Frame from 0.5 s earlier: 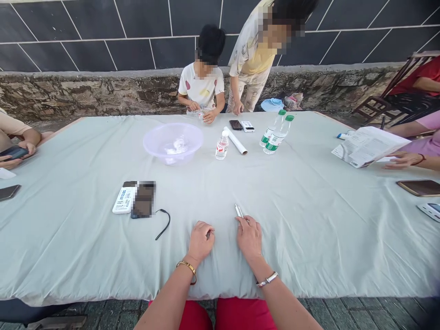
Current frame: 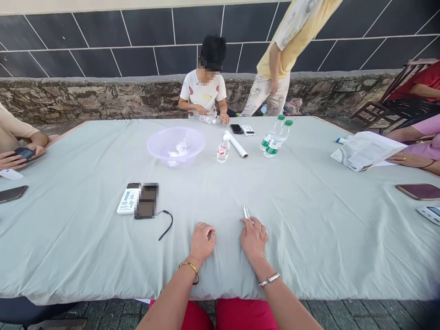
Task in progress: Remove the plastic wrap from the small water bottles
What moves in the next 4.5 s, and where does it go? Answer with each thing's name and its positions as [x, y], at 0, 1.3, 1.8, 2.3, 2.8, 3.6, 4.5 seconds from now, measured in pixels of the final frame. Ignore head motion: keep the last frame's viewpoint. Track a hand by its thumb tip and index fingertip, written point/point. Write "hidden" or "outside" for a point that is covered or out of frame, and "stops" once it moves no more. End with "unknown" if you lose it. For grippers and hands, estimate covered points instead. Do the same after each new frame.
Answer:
right hand: [248, 227]/[241, 220] [223, 212]/[222, 204] [223, 212]/[222, 205] [223, 212]/[222, 205] [223, 212]/[221, 205] [223, 212]/[221, 205] [207, 171]/[217, 165]

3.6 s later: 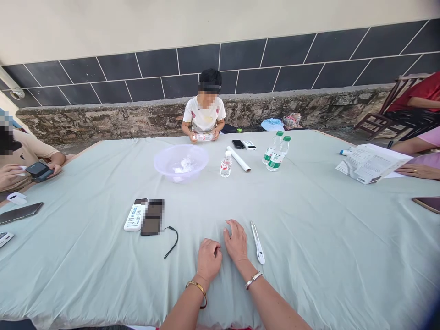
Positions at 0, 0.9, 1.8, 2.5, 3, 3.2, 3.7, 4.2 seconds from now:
small water bottle with red label: [203, 138] [203, 138] [205, 232] [215, 244] [212, 244] [212, 243] [212, 244] [216, 249]
white utility knife: [257, 243] [257, 243] [257, 243] [232, 230] [251, 282] [238, 260] [248, 238] [251, 243]
clear plastic wrap: hidden [212, 171] [209, 237] [214, 249] [210, 248] [210, 248] [210, 249] [213, 252]
left hand: [215, 249]/[222, 250] [216, 254]/[223, 252] [204, 231]/[205, 228] [215, 242]/[211, 234] [204, 237]/[207, 235] [203, 239]/[206, 236] [201, 239]/[206, 236] [207, 245]/[210, 238]
right hand: [228, 229]/[225, 221] [211, 187]/[220, 180] [214, 249]/[218, 240] [229, 225]/[222, 220] [253, 281]/[239, 273] [249, 250]/[238, 244] [258, 237]/[254, 235] [223, 222]/[221, 225]

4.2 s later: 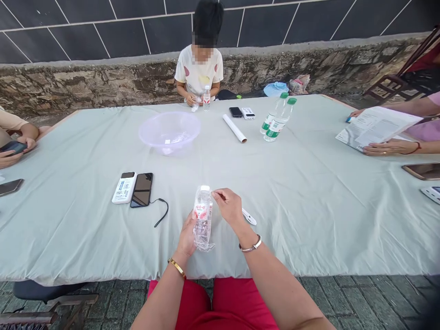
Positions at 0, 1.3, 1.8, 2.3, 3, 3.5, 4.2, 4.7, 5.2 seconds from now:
small water bottle with red label: [203, 217] [208, 216] [209, 215] [209, 219] [210, 218] [204, 219] [220, 192] [218, 190] [216, 211]
clear plastic wrap: [203, 219] [208, 215] [211, 214] [209, 218] [204, 212] [198, 213] [206, 193] [203, 193] [189, 216]
left hand: [196, 213]/[201, 207] [198, 211]/[204, 208] [200, 211]/[206, 213] [202, 199]/[196, 211] [188, 201]/[191, 211] [196, 205]/[193, 220] [197, 212]/[197, 221] [186, 200]/[182, 206] [162, 196]/[161, 204]
right hand: [213, 192]/[211, 195] [215, 186]/[218, 190] [211, 204]/[208, 201] [208, 215]/[204, 198] [205, 210]/[206, 204] [205, 208]/[201, 203] [212, 198]/[225, 186] [210, 198]/[226, 180] [223, 197]/[207, 199]

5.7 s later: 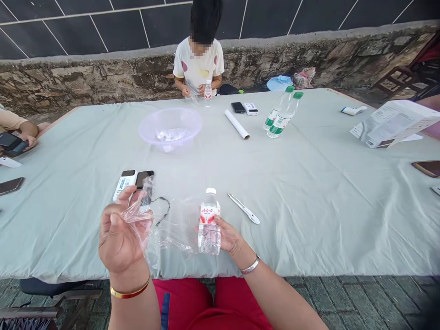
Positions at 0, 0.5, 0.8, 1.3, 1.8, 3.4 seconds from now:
small water bottle with red label: [210, 223] [227, 208] [233, 201] [223, 216] [216, 206] [222, 134]
clear plastic wrap: [157, 227] [185, 222] [185, 218] [191, 214] [187, 207] hidden
left hand: [120, 213]/[126, 214] [160, 218]/[151, 196] [155, 235]/[150, 237] [186, 202]/[179, 209] [180, 194]/[188, 195] [174, 169]/[174, 170]
right hand: [215, 214]/[206, 216] [235, 210]/[218, 196] [235, 208]/[224, 196] [227, 237]/[213, 205] [216, 222]/[208, 193] [213, 136]/[226, 129]

